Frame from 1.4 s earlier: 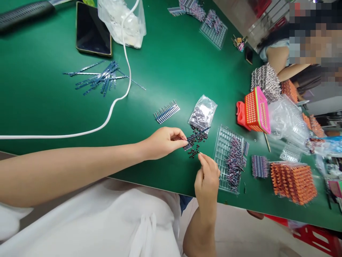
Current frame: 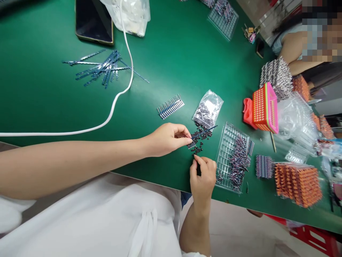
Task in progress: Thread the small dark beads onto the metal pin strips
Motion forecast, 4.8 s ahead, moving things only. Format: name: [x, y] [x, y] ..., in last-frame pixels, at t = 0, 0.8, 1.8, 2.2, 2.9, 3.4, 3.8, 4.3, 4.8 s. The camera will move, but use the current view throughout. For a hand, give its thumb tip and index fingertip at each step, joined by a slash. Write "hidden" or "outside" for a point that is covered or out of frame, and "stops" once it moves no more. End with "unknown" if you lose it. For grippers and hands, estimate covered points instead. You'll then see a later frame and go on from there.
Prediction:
thin blue metal strip with pins: [200, 136] [200, 137] [200, 137] [201, 137] [206, 155] [208, 159] [207, 156] [206, 153] [204, 150]
left hand: [194, 140]/[190, 143] [193, 141]/[190, 144] [194, 143]/[190, 144] [194, 142]/[190, 144] [197, 159]/[197, 160] [198, 164]/[196, 164] [199, 162]/[198, 162] [198, 159]/[197, 159] [198, 160]/[194, 159]
right hand: [196, 162]/[193, 156] [194, 164]/[191, 157] [196, 164]/[193, 156] [194, 161]/[192, 154] [201, 162]/[200, 165] [201, 163]/[204, 162] [199, 164]/[203, 162] [203, 166]/[202, 165] [201, 164]/[200, 165]

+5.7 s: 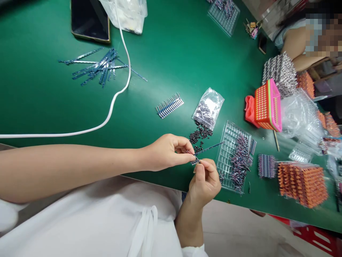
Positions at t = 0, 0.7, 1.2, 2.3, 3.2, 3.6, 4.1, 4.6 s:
thin blue metal strip with pins: [204, 151] [203, 149] [202, 150] [200, 155] [199, 157] [198, 158] [200, 151] [202, 154]
small dark bead: [199, 161] [198, 161] [198, 162] [194, 167] [191, 168] [190, 168] [193, 164] [195, 160]
left hand: [197, 159]/[192, 160] [195, 160]/[195, 157] [195, 160]/[192, 160] [192, 163]/[188, 166] [190, 164]/[186, 169] [191, 166]/[186, 170] [192, 159]/[188, 161] [193, 158]/[191, 160]
right hand: [199, 163]/[198, 164] [199, 164]/[198, 163] [198, 163]/[197, 163] [194, 168]/[195, 166] [191, 168]/[193, 167] [191, 168]/[191, 167] [194, 161]/[193, 159] [196, 162]/[195, 161]

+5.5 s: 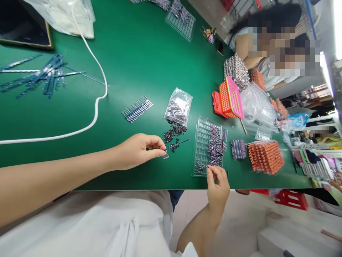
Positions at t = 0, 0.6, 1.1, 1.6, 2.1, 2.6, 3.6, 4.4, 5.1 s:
thin blue metal strip with pins: [174, 146] [171, 135] [169, 134] [166, 135] [169, 145] [171, 147] [177, 154] stops
left hand: [168, 153]/[164, 155] [165, 142]/[162, 143] [163, 141]/[161, 142] [160, 146]/[156, 142] [167, 154]/[164, 154] [172, 156]/[166, 155] [167, 159]/[168, 159] stops
right hand: [209, 171]/[208, 167] [198, 165]/[197, 159] [170, 153]/[167, 147] [167, 152]/[166, 153] [171, 156]/[169, 156] [176, 158]/[176, 155] [176, 158]/[177, 158] [175, 157]/[176, 157] [174, 157]/[175, 158]

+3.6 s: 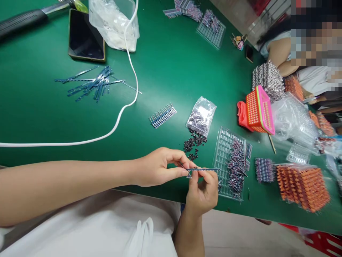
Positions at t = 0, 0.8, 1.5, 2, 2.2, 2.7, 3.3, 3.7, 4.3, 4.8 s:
thin blue metal strip with pins: [198, 169] [198, 169] [197, 171] [196, 168] [195, 162] [193, 148] [193, 147] [193, 148] [193, 147] [194, 152]
left hand: [188, 174]/[189, 174] [188, 173]/[188, 172] [187, 173]/[189, 174] [187, 169]/[188, 170] [184, 164]/[186, 165] [184, 153]/[183, 153] [184, 152]/[182, 153] [184, 152]/[182, 153] [183, 152]/[182, 153] [185, 157]/[185, 157]
right hand: [196, 172]/[197, 172] [194, 171]/[196, 172] [194, 171]/[194, 172] [191, 169]/[192, 168] [189, 167]/[189, 166] [186, 170]/[182, 166] [190, 173]/[187, 168] [189, 174]/[187, 168] [184, 173]/[182, 164] [190, 167]/[187, 168]

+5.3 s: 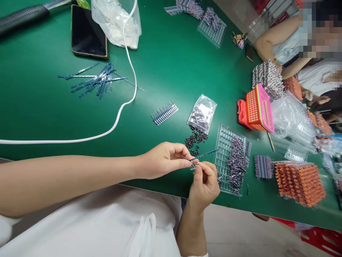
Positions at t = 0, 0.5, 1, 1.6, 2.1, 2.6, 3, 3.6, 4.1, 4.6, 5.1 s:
small dark bead: [196, 164] [197, 162] [197, 162] [196, 165] [196, 165] [196, 165] [196, 165] [192, 169] [193, 168] [192, 168] [189, 172]
left hand: [193, 165]/[192, 163] [192, 166]/[191, 165] [191, 166]/[191, 166] [192, 161]/[189, 160] [193, 162]/[190, 161] [192, 163]/[190, 162] [191, 164]/[189, 163] [190, 166]/[186, 167] [190, 167]/[185, 167] [189, 167]/[185, 167] [187, 168]/[183, 170]
right hand: [198, 166]/[197, 165] [196, 166]/[199, 164] [195, 166]/[197, 164] [196, 167]/[195, 165] [197, 168]/[195, 166] [196, 168]/[195, 167] [196, 167]/[194, 167] [192, 170]/[192, 170] [194, 169]/[191, 169] [192, 169]/[191, 169] [188, 172]/[189, 172]

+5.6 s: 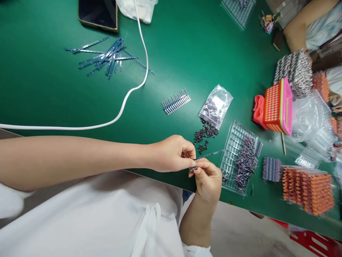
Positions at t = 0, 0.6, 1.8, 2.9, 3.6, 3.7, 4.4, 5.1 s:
thin blue metal strip with pins: [205, 156] [204, 157] [206, 163] [208, 139] [209, 139] [208, 140] [212, 143] [213, 148]
left hand: [195, 165]/[190, 167] [195, 167]/[189, 167] [198, 168]/[191, 169] [201, 148]/[196, 148] [200, 147]/[196, 148] [200, 147]/[195, 148] [204, 161]/[199, 157] [204, 162]/[199, 158]
right hand: [195, 168]/[196, 166] [195, 167]/[195, 166] [202, 172]/[200, 171] [225, 173]/[228, 168] [200, 157]/[198, 151] [200, 157]/[198, 152] [206, 161]/[204, 160] [205, 164]/[208, 163]

